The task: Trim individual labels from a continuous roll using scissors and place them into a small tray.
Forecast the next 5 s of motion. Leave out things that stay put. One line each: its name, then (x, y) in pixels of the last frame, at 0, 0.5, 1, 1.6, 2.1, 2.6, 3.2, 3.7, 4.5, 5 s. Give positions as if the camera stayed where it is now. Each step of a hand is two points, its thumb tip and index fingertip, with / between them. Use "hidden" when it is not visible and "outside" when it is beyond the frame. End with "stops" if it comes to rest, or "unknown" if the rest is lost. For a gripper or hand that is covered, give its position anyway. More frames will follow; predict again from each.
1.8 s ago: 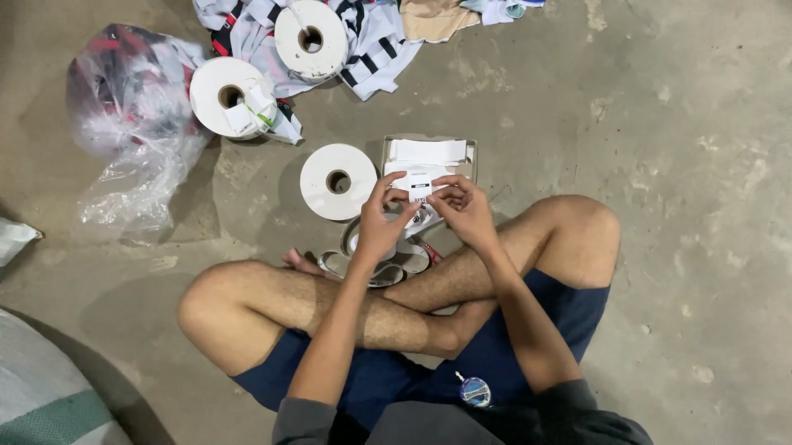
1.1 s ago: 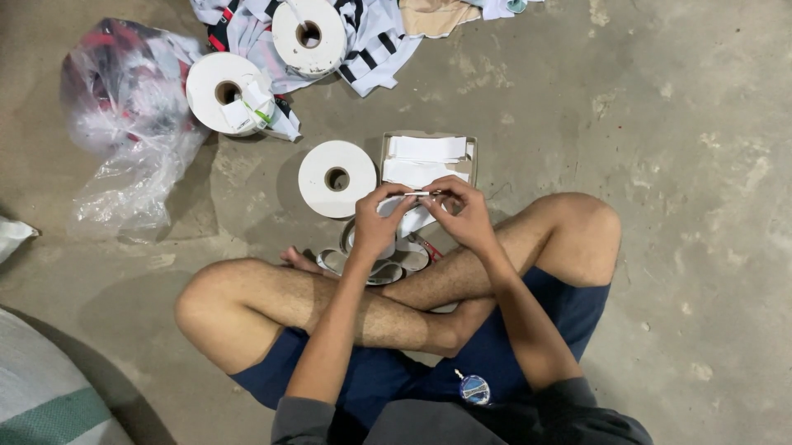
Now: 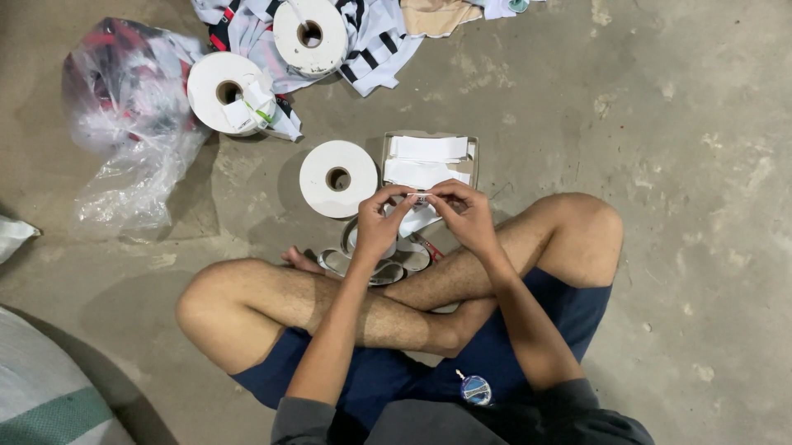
red thread snips: (433, 250) (433, 250) (433, 250) (429, 249) (447, 193) (453, 198) (446, 209) (462, 193) stops
long white label strip: (407, 227) (408, 228) (408, 228) (388, 243) (391, 243) (408, 228) stops
left hand: (418, 196)/(417, 191) (419, 197)/(418, 192) (417, 197)/(416, 192) (353, 175)/(356, 176) (375, 174)/(378, 174) (413, 192)/(414, 190) (405, 189)/(406, 186) (416, 191)/(419, 184) stops
right hand: (427, 196)/(426, 192) (428, 195)/(428, 192) (428, 193)/(426, 192) (433, 249)/(444, 240) (440, 202)/(444, 185) (424, 202)/(428, 198) (426, 203)/(417, 197) (426, 194)/(430, 191) stops

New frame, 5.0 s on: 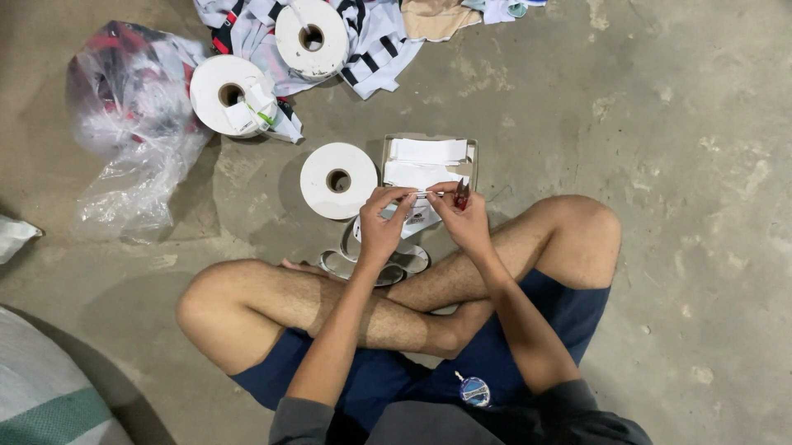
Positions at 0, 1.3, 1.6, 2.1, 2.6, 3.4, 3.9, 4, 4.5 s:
red thread snips: (460, 194) (458, 195) (459, 198) (459, 202) (452, 203) (455, 198) (425, 199) stops
long white label strip: (408, 231) (410, 232) (409, 233) (410, 238) (408, 238) (410, 235) (396, 243) stops
left hand: (414, 195)/(417, 190) (416, 197)/(417, 192) (414, 197)/(416, 192) (413, 197)/(416, 193) (407, 202)/(410, 198) (422, 204)/(421, 199) (380, 185)/(388, 187) (384, 186)/(392, 188) (390, 189)/(397, 190)
right hand: (426, 196)/(428, 189) (425, 196)/(427, 192) (428, 196)/(429, 193) (425, 197)/(426, 195) (422, 201)/(423, 200) (426, 198)/(427, 196) (424, 209)/(424, 177) stops

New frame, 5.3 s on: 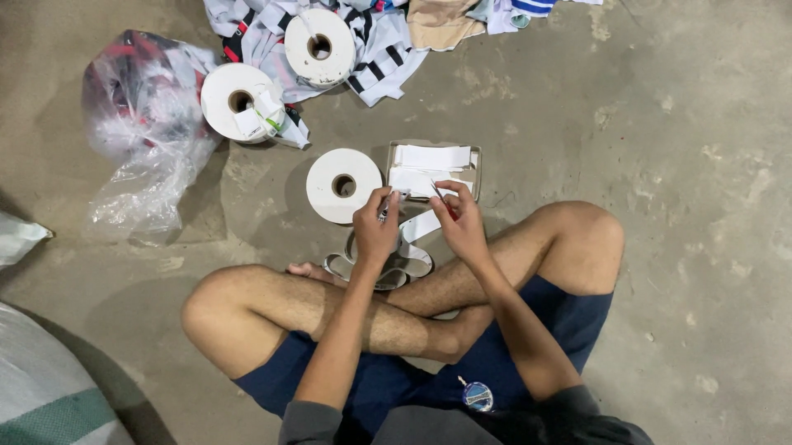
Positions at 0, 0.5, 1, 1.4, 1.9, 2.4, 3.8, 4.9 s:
red thread snips: (443, 201) (457, 197) (448, 201) (429, 196) (425, 204) stops
long white label strip: (405, 248) (416, 232) (410, 239) (397, 247) stops
left hand: (396, 192)/(395, 192) (424, 213)/(424, 198) (415, 205)/(415, 202) (382, 188)/(386, 186) (386, 189)/(384, 187) (385, 189)/(384, 188) (401, 195)/(392, 186) (408, 197)/(400, 192)
right hand: (434, 199)/(437, 188) (434, 197)/(434, 200) (426, 207)/(427, 205) (431, 198)/(422, 188) (420, 210)/(417, 188) (420, 210)/(419, 189) (419, 210)/(431, 201) (422, 210)/(431, 202)

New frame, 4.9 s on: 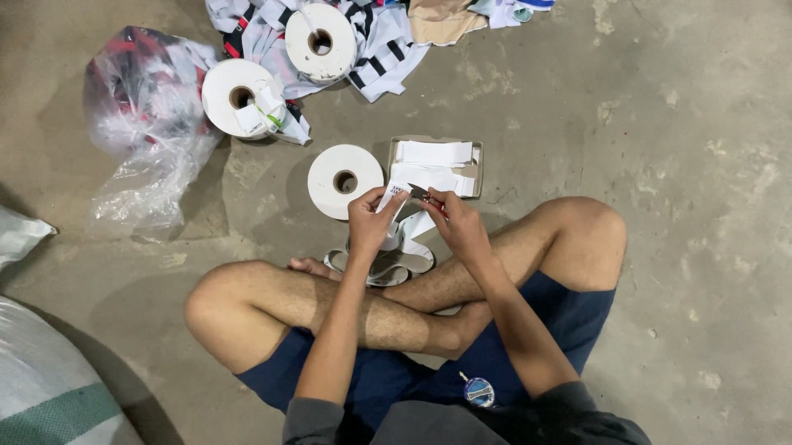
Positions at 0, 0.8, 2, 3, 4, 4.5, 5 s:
red thread snips: (428, 199) (449, 195) (444, 210) (427, 197) stops
left hand: (409, 193)/(401, 189) (415, 200)/(409, 194) (419, 219)/(418, 212) (393, 185)/(395, 188) (398, 185)/(402, 190) (405, 195)/(407, 197) (405, 195)/(407, 196)
right hand: (423, 206)/(433, 198) (430, 193)/(434, 181) (426, 208)/(425, 196) stops

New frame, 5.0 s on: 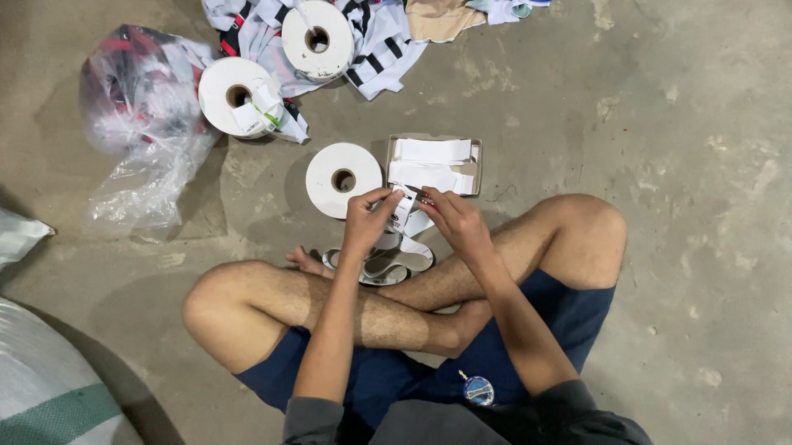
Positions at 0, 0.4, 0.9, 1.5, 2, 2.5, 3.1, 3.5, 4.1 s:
red thread snips: (422, 197) (422, 198) (439, 187) (452, 188) (429, 193) (422, 200) (423, 198) stops
left hand: (404, 192)/(406, 194) (401, 191)/(404, 195) (393, 187)/(396, 187) (419, 203)/(426, 188) (388, 179)/(394, 186) (385, 179)/(389, 181) (391, 180)/(393, 183) (390, 180)/(393, 183) (407, 191)/(407, 198)
right hand: (421, 206)/(422, 188) (421, 205)/(422, 191) (438, 193)/(441, 185) (432, 194)/(432, 196) (428, 195)/(419, 178) (418, 206)/(415, 188) (420, 204)/(419, 187) (421, 203)/(421, 185) (423, 200)/(425, 180)

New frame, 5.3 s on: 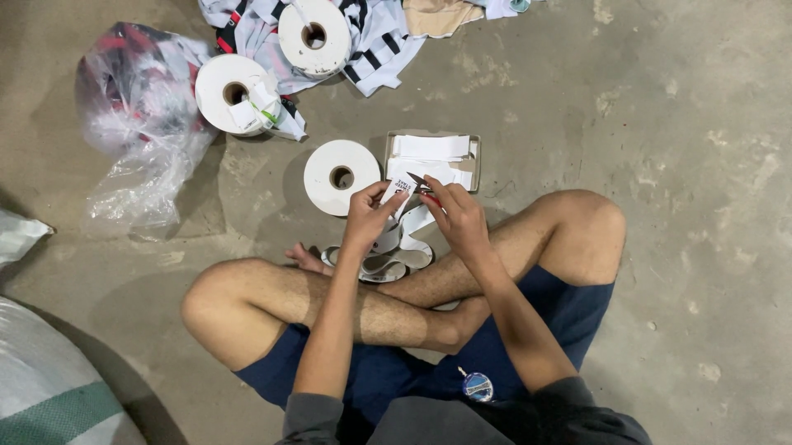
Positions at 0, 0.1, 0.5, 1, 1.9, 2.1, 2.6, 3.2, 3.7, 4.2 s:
red thread snips: (426, 190) (426, 191) (424, 186) (431, 226) (439, 240) (439, 240) (439, 240) (439, 240) (439, 240) hidden
single white label: hidden hidden hidden hidden (432, 179) (452, 162) (410, 191) (411, 183) (427, 175) (429, 176)
left hand: (407, 193)/(404, 189) (409, 193)/(405, 188) (410, 193)/(406, 189) (391, 182)/(390, 189) (401, 192)/(407, 197) (409, 204)/(409, 205) (383, 175)/(401, 174) (392, 185)/(396, 187) (412, 234)/(412, 206) (399, 225)/(400, 193)
right hand: (423, 198)/(427, 178) (424, 197)/(428, 179) (424, 197)/(427, 181) (425, 225)/(426, 212) (439, 184)/(447, 173) (465, 172)/(468, 168) (420, 198)/(422, 188) (429, 187)/(434, 186) (449, 165)/(456, 154) (407, 218)/(411, 208)

